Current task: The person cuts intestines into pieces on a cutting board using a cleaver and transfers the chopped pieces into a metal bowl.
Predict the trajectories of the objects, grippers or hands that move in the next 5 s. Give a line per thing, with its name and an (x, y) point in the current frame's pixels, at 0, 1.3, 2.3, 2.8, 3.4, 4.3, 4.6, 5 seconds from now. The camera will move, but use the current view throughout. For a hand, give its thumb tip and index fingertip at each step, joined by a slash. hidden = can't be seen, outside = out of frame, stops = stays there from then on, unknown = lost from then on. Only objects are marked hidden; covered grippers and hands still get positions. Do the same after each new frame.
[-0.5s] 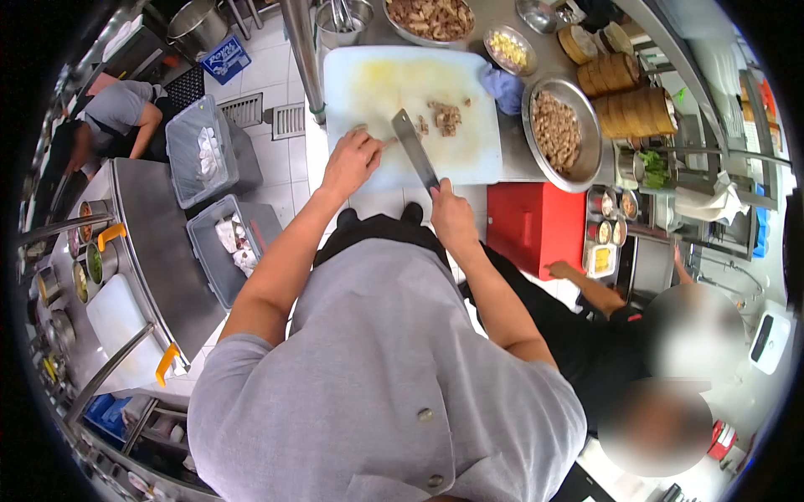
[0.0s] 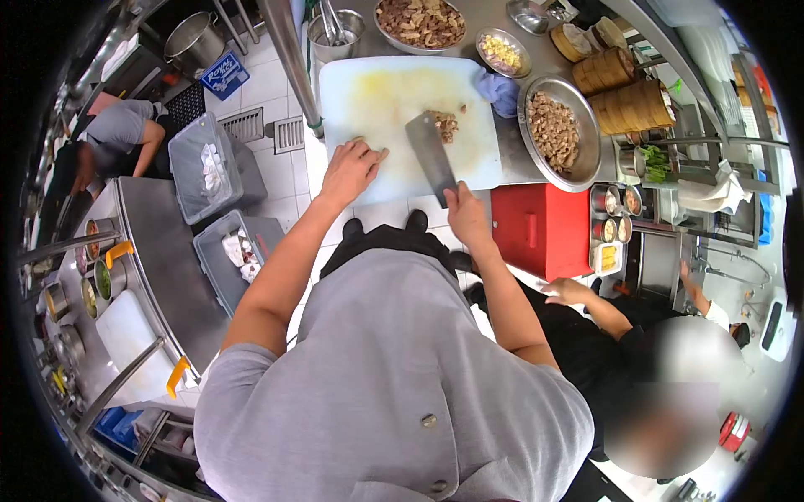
steel cleaver: (432, 157) (424, 158) (411, 160) (417, 146) (406, 150) (393, 160) (393, 151) (397, 160)
strip of intestine: hidden (390, 152) (379, 153) (376, 151) stops
left hand: (376, 164)/(379, 156) (374, 160)/(376, 150) (361, 159)/(366, 152) (360, 160)/(365, 152) (360, 163)/(362, 157) (364, 163)/(363, 160) (363, 165)/(363, 160) (364, 154)/(362, 147)
right hand: (446, 190)/(455, 189) (440, 202)/(448, 205) (432, 199)/(441, 202) (434, 191)/(443, 193) (423, 192)/(432, 192) (420, 201)/(430, 202) stops

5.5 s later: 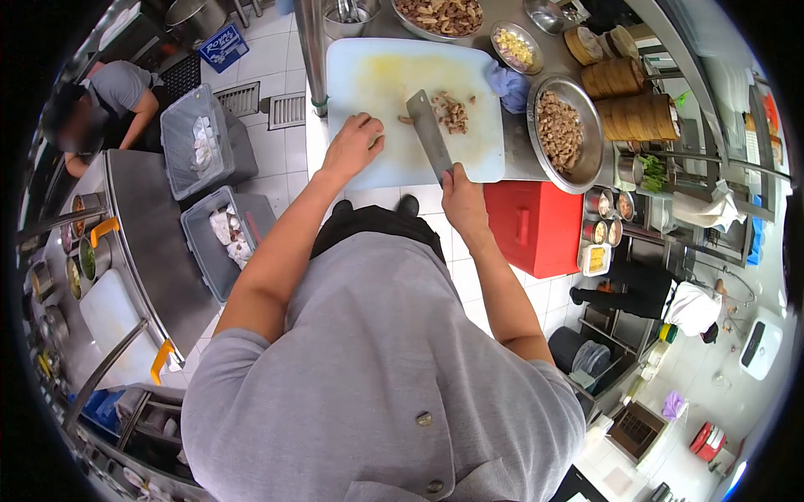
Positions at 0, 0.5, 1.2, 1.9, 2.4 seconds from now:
steel cleaver: (430, 133) (422, 138) (488, 128) (456, 128) (548, 130)
small pile of chopped intestine pieces: (451, 113) (451, 113) (451, 113) (454, 111) (566, 105)
left hand: (379, 140)/(378, 134) (375, 132)/(375, 122) (393, 137)/(396, 121) (469, 128)/(447, 86) (563, 104)/(561, 87)
right hand: (445, 173)/(453, 174) (437, 181)/(444, 184) (493, 171)/(496, 178) (455, 160)/(454, 162) (537, 160)/(534, 167)

